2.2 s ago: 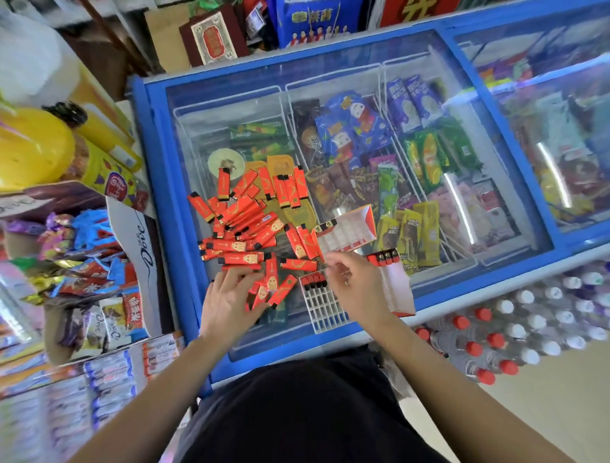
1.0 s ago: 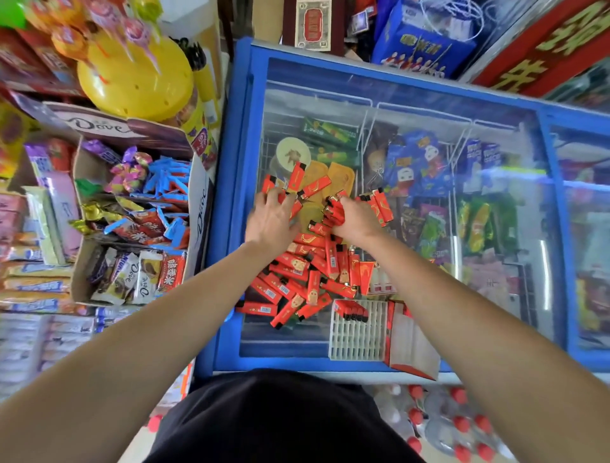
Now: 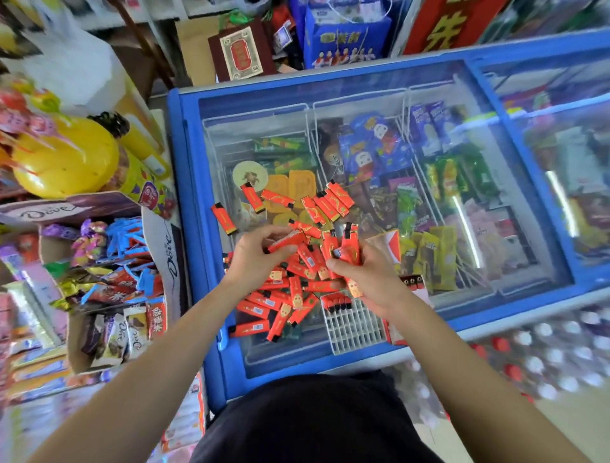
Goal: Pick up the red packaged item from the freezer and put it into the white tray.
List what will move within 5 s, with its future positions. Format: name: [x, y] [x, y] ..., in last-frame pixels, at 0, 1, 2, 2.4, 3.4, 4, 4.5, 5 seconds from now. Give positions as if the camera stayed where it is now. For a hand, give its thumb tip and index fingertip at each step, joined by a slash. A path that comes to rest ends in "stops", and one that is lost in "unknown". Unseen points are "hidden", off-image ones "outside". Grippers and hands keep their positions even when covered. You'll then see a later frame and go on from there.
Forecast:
bunch of red lighters: [345, 255] [375, 321] [369, 292] [368, 301] [371, 294] [382, 302] [397, 245] [374, 254]
bunch of red lighters: [287, 242] [334, 292] [310, 288] [310, 288] [308, 285] [309, 288] [310, 289] [323, 237]
left hand: [295, 247]/[292, 231] [359, 311]/[352, 297] [330, 299]/[314, 289] [331, 301]/[313, 287] [333, 298]/[308, 282] [332, 302]/[303, 278] [332, 304]/[315, 288] [337, 250]/[319, 232]
right hand: [326, 266]/[332, 254] [359, 325]/[358, 311] [357, 303]/[360, 302] [356, 304]/[354, 302] [353, 306]/[359, 300] [370, 307]/[377, 322] [375, 244]/[384, 248] [370, 247]/[370, 247]

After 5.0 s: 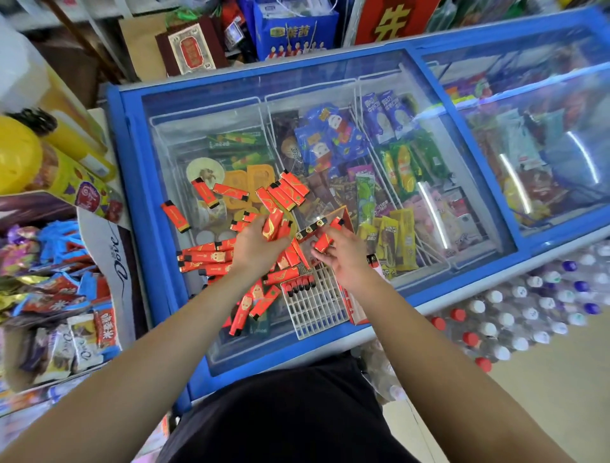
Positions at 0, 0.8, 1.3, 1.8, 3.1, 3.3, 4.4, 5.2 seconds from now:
red and white lighter display box: [322, 234] [322, 240] [323, 238] [341, 224] [324, 237] [329, 234] stops
bunch of red lighters: [274, 224] [298, 220] [295, 219] [305, 231] [290, 223] [294, 233] [300, 245] [306, 242]
red lighter: hidden hidden hidden [319, 241] [339, 212] hidden hidden hidden
red lighter: hidden hidden hidden hidden hidden [311, 231] [340, 265] [388, 240]
left hand: [289, 235]/[271, 219] [308, 225]/[295, 210] [306, 223]/[291, 208] [308, 245]/[315, 237] [301, 231]/[291, 212] [310, 246]/[302, 226] [297, 242]/[298, 229] [308, 243]/[304, 239]
right hand: [322, 230]/[323, 231] [333, 231]/[337, 213] [337, 236]/[339, 212] [314, 245]/[317, 241] [349, 222]/[349, 207] [322, 233]/[326, 215] [347, 263]/[338, 259] [387, 238]/[388, 236]

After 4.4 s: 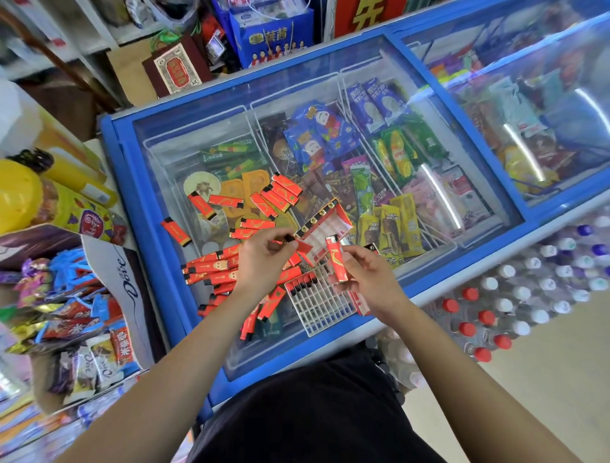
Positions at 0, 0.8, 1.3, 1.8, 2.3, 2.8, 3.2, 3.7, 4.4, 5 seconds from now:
red lighter: [336, 259] [382, 228] [366, 237] [354, 233] [352, 235] [329, 226] [323, 223] hidden hidden hidden
bunch of red lighters: [282, 192] [282, 192] [282, 192] [282, 192] [282, 192] [282, 192] [282, 192] [284, 193] [282, 190] [285, 253]
left hand: [292, 241]/[292, 228] [304, 241]/[300, 238] [308, 236]/[302, 234] [304, 238]/[301, 234] [302, 244]/[295, 224] [306, 232]/[309, 202] [274, 291]/[267, 266] [255, 303]/[258, 277] [225, 285]/[215, 261] [233, 269]/[227, 266]
right hand: [343, 256]/[334, 253] [381, 226]/[382, 224] [365, 234]/[368, 230] [356, 232]/[358, 225] [356, 237]/[357, 228] [337, 233]/[335, 222] [328, 229]/[328, 219] [290, 203]/[295, 193] [272, 203]/[276, 183] [259, 267]/[264, 245]

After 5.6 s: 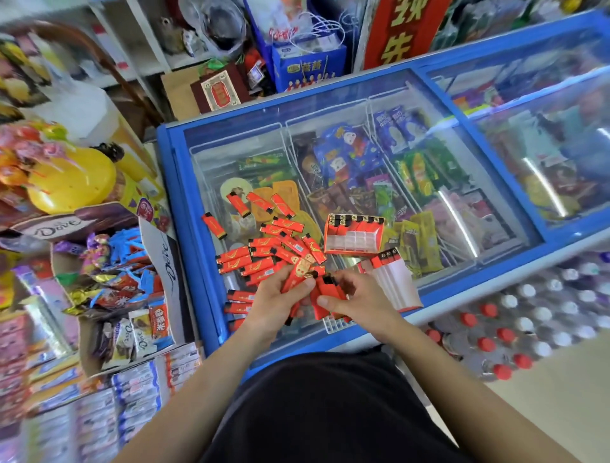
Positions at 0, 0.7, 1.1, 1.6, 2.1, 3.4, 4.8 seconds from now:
bunch of red lighters: [326, 291] [373, 267] [365, 229] [375, 233] [399, 281] [390, 266] [381, 266]
bunch of red lighters: [296, 275] [286, 275] [277, 270] [272, 266] [288, 269] [282, 273] [284, 271]
left hand: [312, 281]/[311, 280] [303, 283]/[300, 283] [293, 274]/[291, 276] [287, 271]/[286, 272] [303, 278]/[301, 278] [297, 281]/[295, 283] [300, 279]/[297, 281]
right hand: [316, 299]/[321, 285] [366, 266]/[368, 260] [357, 230]/[364, 227] [366, 235]/[371, 235] [389, 277]/[392, 277] [386, 261]/[388, 254] [370, 261]/[375, 265]

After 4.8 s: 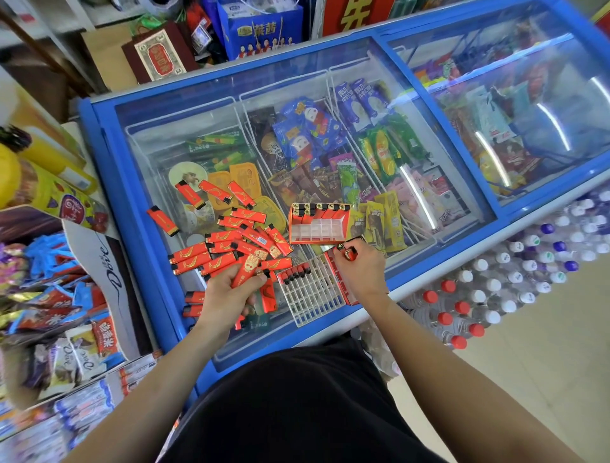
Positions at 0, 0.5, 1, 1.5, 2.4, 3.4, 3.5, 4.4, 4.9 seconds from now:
bunch of red lighters: [348, 252] [356, 260] [335, 229] [322, 214] hidden hidden hidden hidden hidden
bunch of red lighters: [245, 270] [250, 269] [252, 266] [278, 210] [286, 213] [279, 236] [273, 238] [270, 280] [278, 292]
red lighter: hidden hidden hidden hidden hidden hidden [289, 233] [331, 281] [332, 277]
left hand: [263, 277]/[260, 280] [266, 278]/[263, 280] [270, 272]/[266, 275] [293, 219]/[284, 219] [294, 218]/[291, 212] [285, 248]/[295, 217] [279, 252]/[290, 214] [267, 288]/[264, 270] [271, 298]/[275, 278]
right hand: [336, 249]/[342, 252] [348, 262]/[345, 247] [330, 225]/[335, 218] [328, 217]/[328, 209] [306, 240]/[301, 222] [292, 233]/[293, 221] [298, 233]/[300, 226] [325, 274]/[329, 284] [328, 283]/[324, 280]

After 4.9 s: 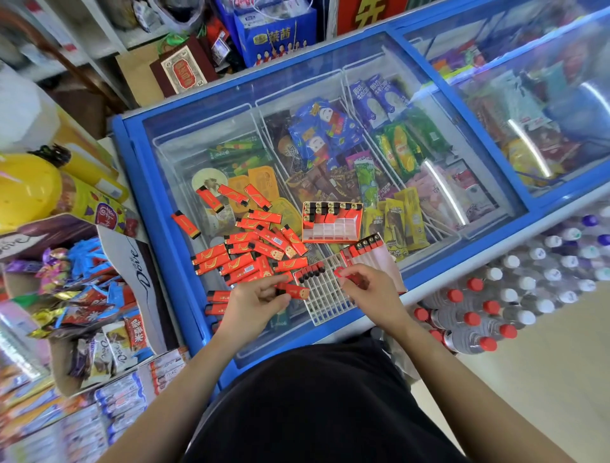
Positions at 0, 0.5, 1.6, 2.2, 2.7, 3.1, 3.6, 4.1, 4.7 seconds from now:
red and white lighter display box: [376, 263] [376, 263] [375, 262] [378, 263] [376, 264] [373, 261] [354, 264] stops
bunch of red lighters: [293, 290] [287, 276] [324, 258] [323, 263] [312, 270] [312, 272] hidden hidden hidden
red lighter: [347, 275] [334, 267] hidden hidden hidden hidden hidden hidden hidden
bunch of red lighters: hidden hidden hidden hidden hidden [263, 221] [263, 221] [251, 230] [246, 235]
left hand: [286, 296]/[289, 277] [293, 283]/[290, 267] [337, 262]/[334, 250] [331, 264]/[334, 256] [323, 277]/[319, 252] [272, 323]/[264, 277] [270, 328]/[263, 281] [212, 269]/[212, 245] [216, 263]/[212, 248]
right hand: [342, 281]/[339, 278] [336, 270]/[337, 264] [364, 286]/[380, 250] [370, 282]/[385, 245] [372, 285]/[386, 246] [347, 278]/[351, 258] [271, 252]/[273, 237] [254, 248]/[259, 215] [247, 257]/[249, 216]

